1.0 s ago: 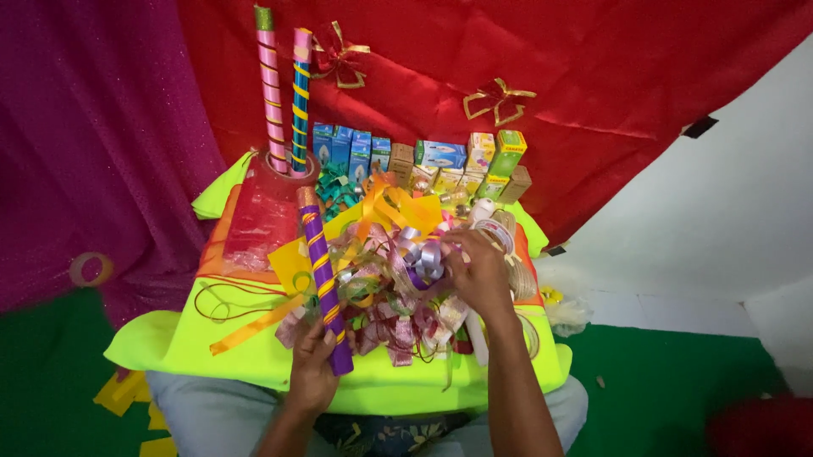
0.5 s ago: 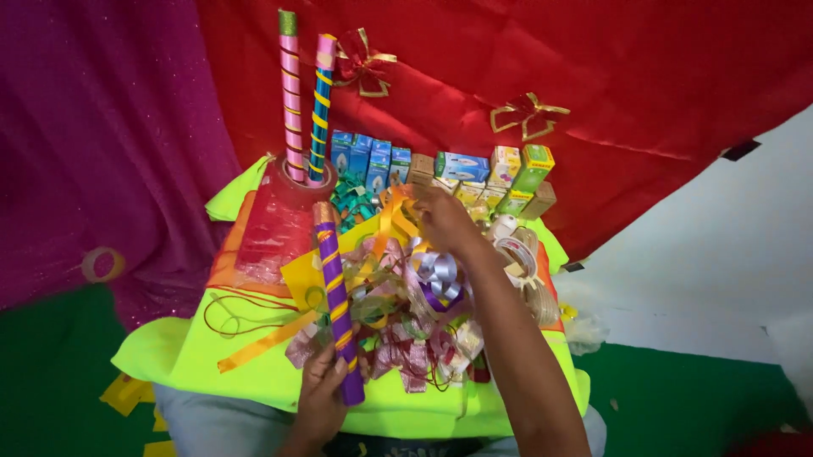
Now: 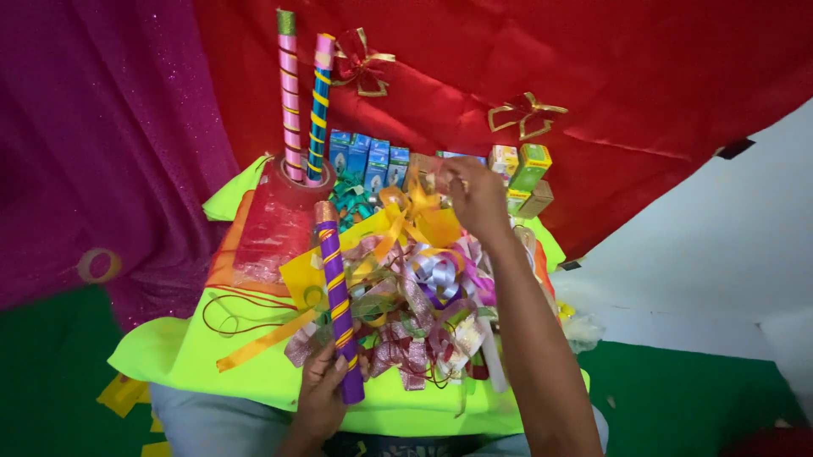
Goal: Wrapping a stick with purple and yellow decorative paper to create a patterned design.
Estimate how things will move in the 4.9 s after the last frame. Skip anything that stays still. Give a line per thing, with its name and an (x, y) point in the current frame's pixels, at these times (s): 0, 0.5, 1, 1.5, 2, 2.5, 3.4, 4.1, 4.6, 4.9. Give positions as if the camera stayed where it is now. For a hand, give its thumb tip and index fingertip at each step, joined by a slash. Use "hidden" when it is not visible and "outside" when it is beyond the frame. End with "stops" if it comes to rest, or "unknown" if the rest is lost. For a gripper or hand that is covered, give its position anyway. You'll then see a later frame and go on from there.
purple stick with yellow spiral: (337, 302) (338, 298) (330, 296) (303, 324) (283, 358) (284, 378) (301, 364) (310, 355) (313, 348) (302, 344)
copper glitter ribbon strip: (429, 169) (467, 315) (461, 346) (452, 382) (437, 371) (450, 362) (435, 360) (435, 361) (433, 358) (426, 369)
left hand: (347, 356)/(355, 325) (350, 357)/(351, 326) (354, 356)/(361, 329) (373, 364)/(359, 330) (372, 378)/(358, 348) (379, 387)/(363, 361) (406, 396)/(384, 368) (407, 399)/(388, 368) (414, 390)/(394, 356) (412, 391)/(383, 352)
right hand: (454, 176)/(442, 162) (475, 308)/(476, 285) (471, 357)/(483, 321) (463, 371)/(456, 361) (446, 375)/(446, 350) (458, 372)/(462, 341) (429, 379)/(460, 328) (430, 375)/(456, 321) (451, 363)/(452, 325) (449, 364)/(436, 335)

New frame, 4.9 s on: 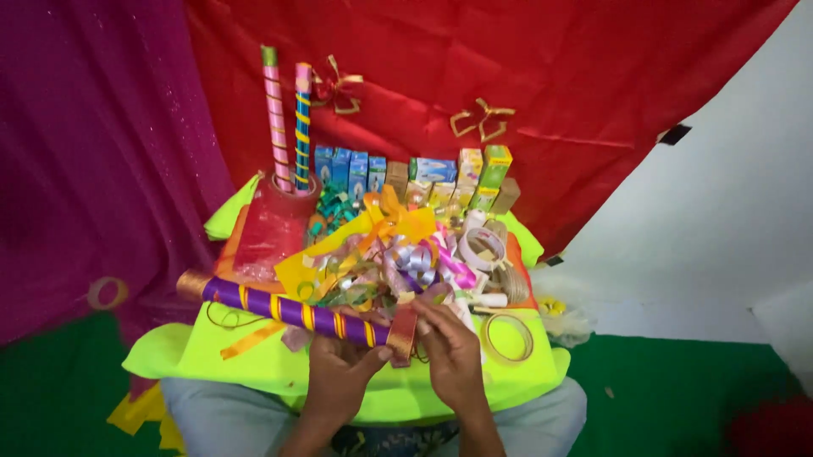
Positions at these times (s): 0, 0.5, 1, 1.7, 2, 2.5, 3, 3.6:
purple stick with yellow spiral: (295, 312) (290, 313) (298, 322) (301, 323) (297, 318) (291, 321) (291, 333) (294, 336)
left hand: (390, 347)/(365, 319) (394, 329)/(370, 308) (405, 344)/(376, 320) (404, 340)/(376, 317) (392, 329)/(369, 311) (387, 326)/(366, 312) (394, 330)/(368, 317) (398, 334)/(370, 322)
right hand: (421, 323)/(410, 303) (399, 342)/(393, 349) (427, 346)/(429, 313) (415, 348)/(426, 310) (414, 348)/(416, 338) (405, 352)/(401, 345) (420, 352)/(403, 347) (413, 353)/(406, 348)

